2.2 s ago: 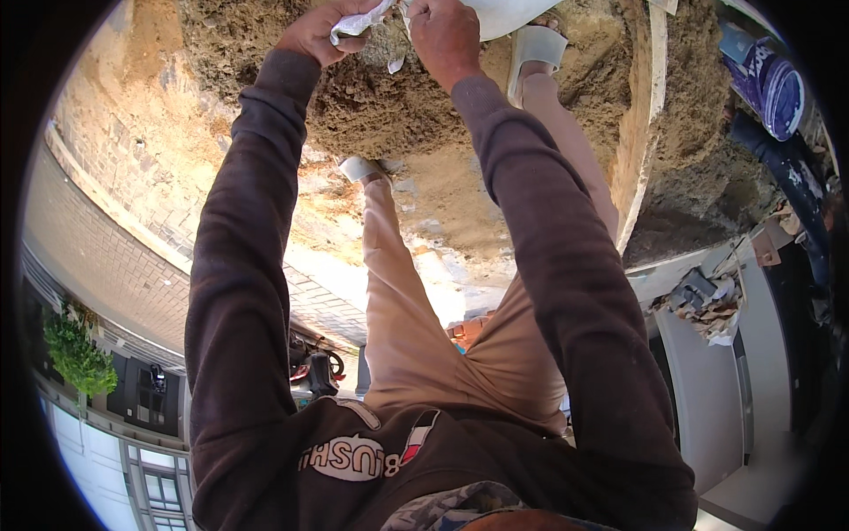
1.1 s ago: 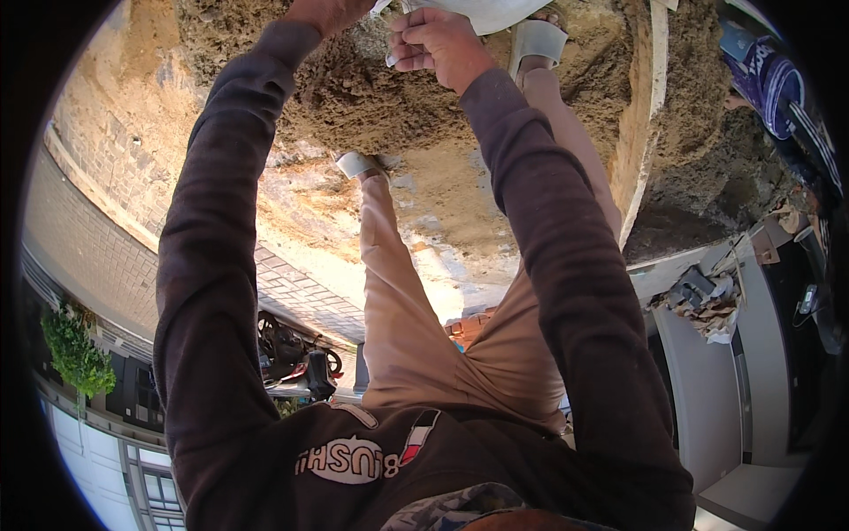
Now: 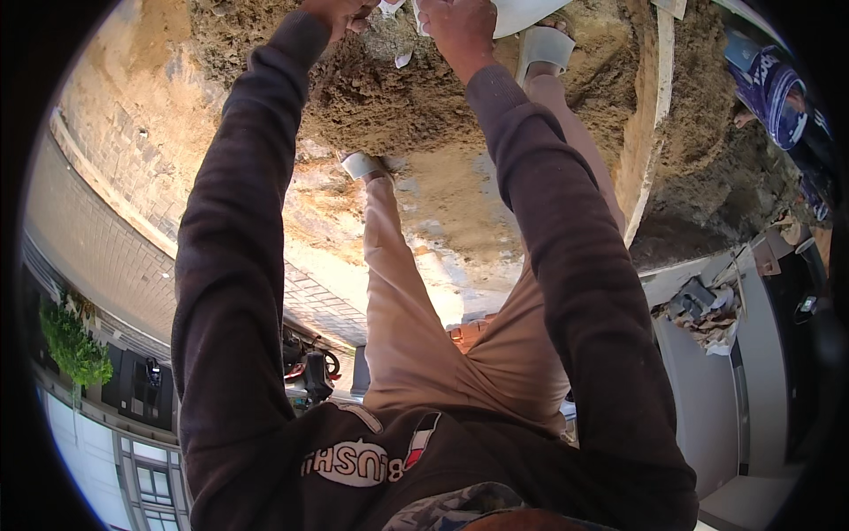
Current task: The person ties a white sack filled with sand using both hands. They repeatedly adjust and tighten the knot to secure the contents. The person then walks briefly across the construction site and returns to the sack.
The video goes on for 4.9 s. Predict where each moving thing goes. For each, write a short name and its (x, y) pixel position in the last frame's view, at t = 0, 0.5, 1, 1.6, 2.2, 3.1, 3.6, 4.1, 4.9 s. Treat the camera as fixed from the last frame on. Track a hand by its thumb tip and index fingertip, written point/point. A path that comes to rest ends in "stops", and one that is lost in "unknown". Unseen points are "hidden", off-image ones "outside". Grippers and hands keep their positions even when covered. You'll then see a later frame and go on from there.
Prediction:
white woven sack: (517, 12) (519, 8) (522, 4) (527, 2) (516, 7) (520, 7) (524, 1) (524, 5) outside
left hand: outside outside outside outside outside outside outside (399, 3)/(401, 2) (403, 12)/(406, 8)
right hand: outside/(433, 1) outside/(436, 3) outside (428, 1)/(432, 3) (407, 11)/(412, 19) outside/(426, 0) outside/(412, 2) outside/(420, 1) outside/(432, 6)

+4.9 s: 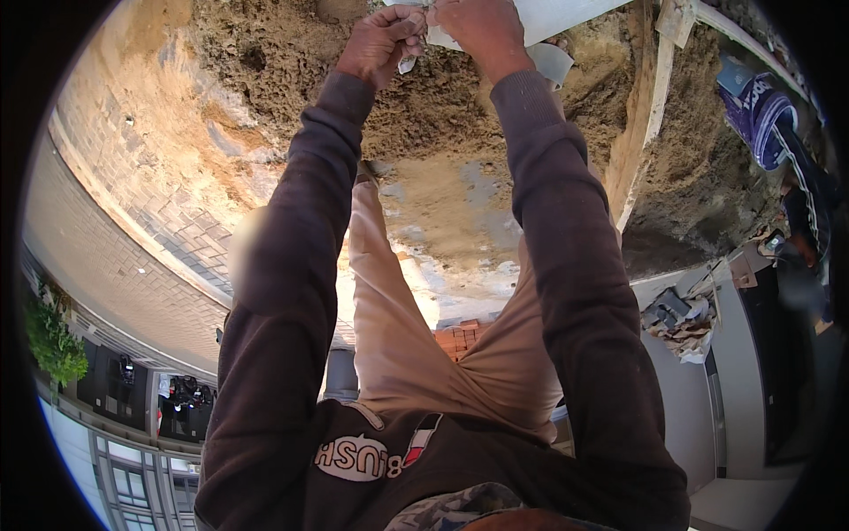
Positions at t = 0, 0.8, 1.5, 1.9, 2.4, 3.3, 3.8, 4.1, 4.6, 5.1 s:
white woven sack: (554, 15) outside outside outside outside outside outside stops
left hand: (415, 17)/(417, 13) (424, 13)/(427, 14) (435, 17)/(437, 16) (440, 18)/(438, 12) (422, 6)/(433, 10) (438, 8)/(441, 5) (439, 9)/(441, 6) (442, 8)/(444, 10) (437, 12)/(440, 10) (428, 8)/(432, 7)
right hand: (434, 1)/(445, 14) (480, 3)/outside (475, 3)/(469, 3) (463, 19)/(460, 24) (431, 26)/(431, 36) (470, 1)/(475, 6) (444, 12)/(454, 11) outside/(469, 6) (457, 10)/(455, 16) (455, 8)/(453, 17)

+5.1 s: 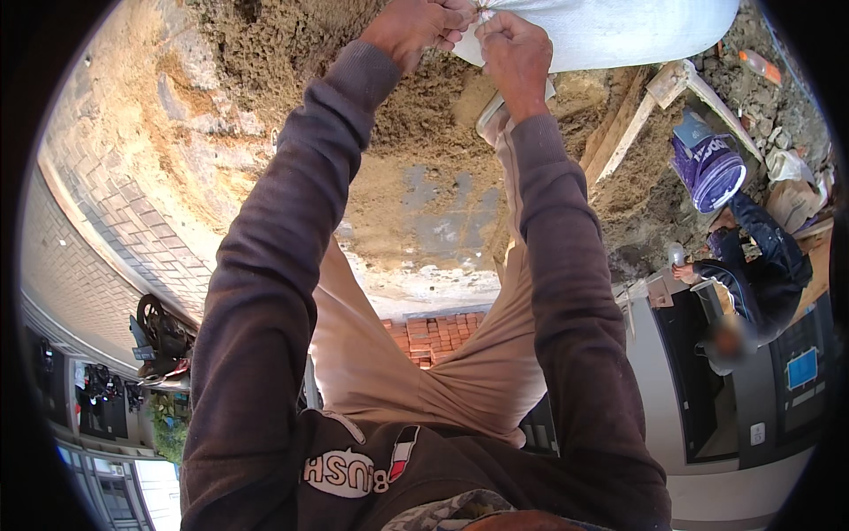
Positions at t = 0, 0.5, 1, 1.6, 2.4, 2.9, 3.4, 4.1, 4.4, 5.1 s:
left hand: (469, 12)/(471, 12) (466, 16)/(469, 7) (487, 12)/(479, 14) (473, 13)/(474, 13) (467, 7)/(478, 9) (471, 14)/(479, 13) (467, 17)/(470, 17) (474, 19)/(482, 21) (477, 22)/(483, 21) (484, 19)/(500, 17)
right hand: (493, 22)/(487, 29) (486, 21)/(475, 31) (512, 9)/(517, 11) (488, 17)/(496, 24) (482, 12)/(501, 19) (499, 33)/(499, 46) (501, 48)/(505, 49) (505, 43)/(508, 49) (499, 27)/(510, 36) (504, 38)/(502, 57)

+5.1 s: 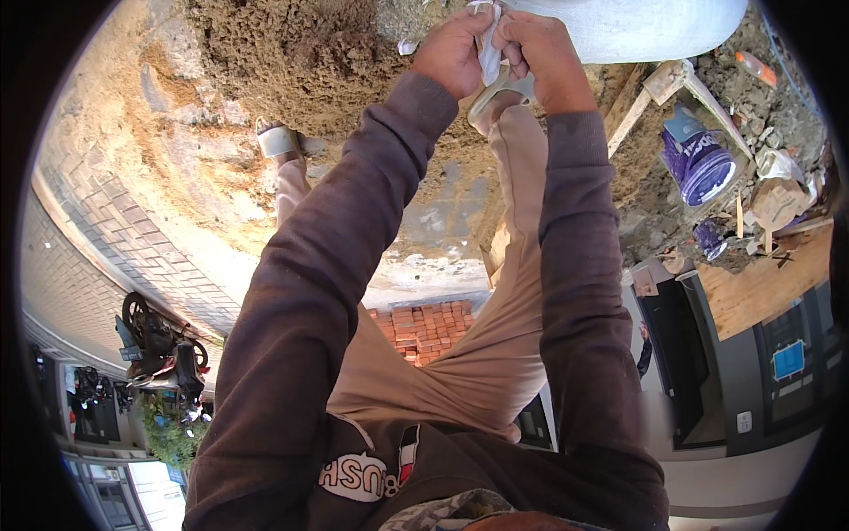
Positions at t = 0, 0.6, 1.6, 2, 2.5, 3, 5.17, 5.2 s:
left hand: (488, 8)/(505, 8) (483, 3)/(487, 10) (477, 10)/(485, 10) (479, 8)/(483, 9) (481, 8)/(483, 11) (474, 7)/(487, 7) (481, 3)/(486, 18) (480, 2)/(487, 20)
right hand: (508, 29)/(505, 48) outside (494, 23)/(483, 29) (496, 14)/(509, 17) outside/(514, 10) (503, 12)/(495, 19) (527, 20)/(515, 30) (532, 19)/(521, 28)

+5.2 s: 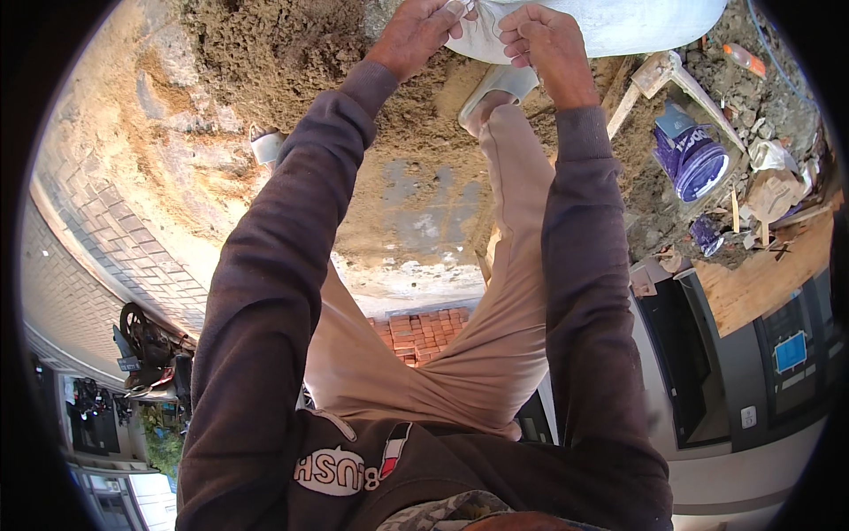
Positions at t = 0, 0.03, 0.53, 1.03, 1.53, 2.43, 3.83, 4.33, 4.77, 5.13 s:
left hand: (464, 1)/(471, 16) outside/(471, 17) outside/(459, 17) (461, 4)/(467, 13) (451, 5)/(456, 7) outside (454, 15)/(452, 20) outside outside outside/(475, 4)
right hand: (510, 15)/(499, 26) (515, 13)/(504, 23) (479, 10)/(487, 22) (474, 8)/(480, 15) (488, 11)/(484, 29) (454, 33)/(452, 41) outside/(472, 15) (470, 8)/(483, 20) (507, 1)/(508, 7) (461, 15)/(451, 20)

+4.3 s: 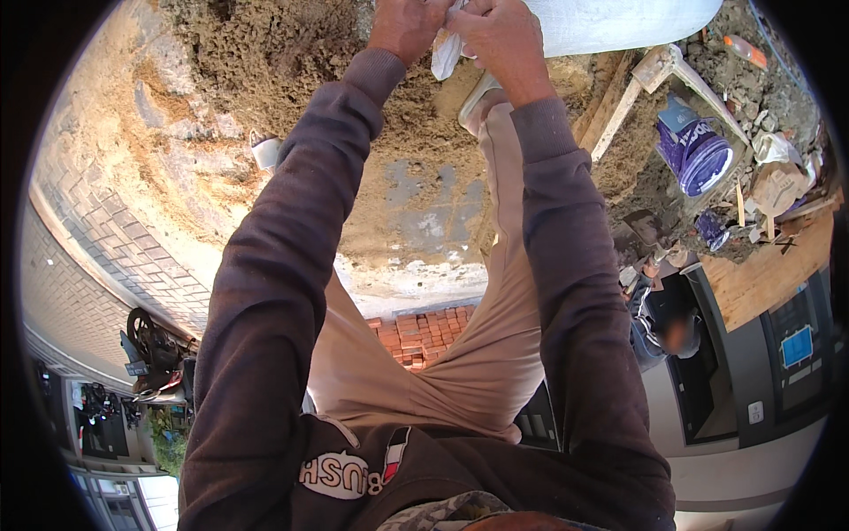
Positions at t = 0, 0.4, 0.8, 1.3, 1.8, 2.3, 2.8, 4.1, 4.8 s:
white woven sack: (597, 24) (601, 25) (593, 24) (598, 29) (591, 24) (587, 33) (585, 32) (573, 31) (562, 33)
left hand: outside outside outside/(469, 3) (454, 17)/(466, 8) (437, 38)/(473, 14) outside outside (378, 42)/(391, 26) (456, 6)/(449, 9)
right hand: (463, 8)/(477, 19) outside/(502, 4) (454, 15)/(444, 20) outside/(463, 18) outside/(472, 9) (454, 15)/(450, 28) (469, 13)/(461, 18) (438, 42)/(443, 44) (454, 70)/(458, 66)

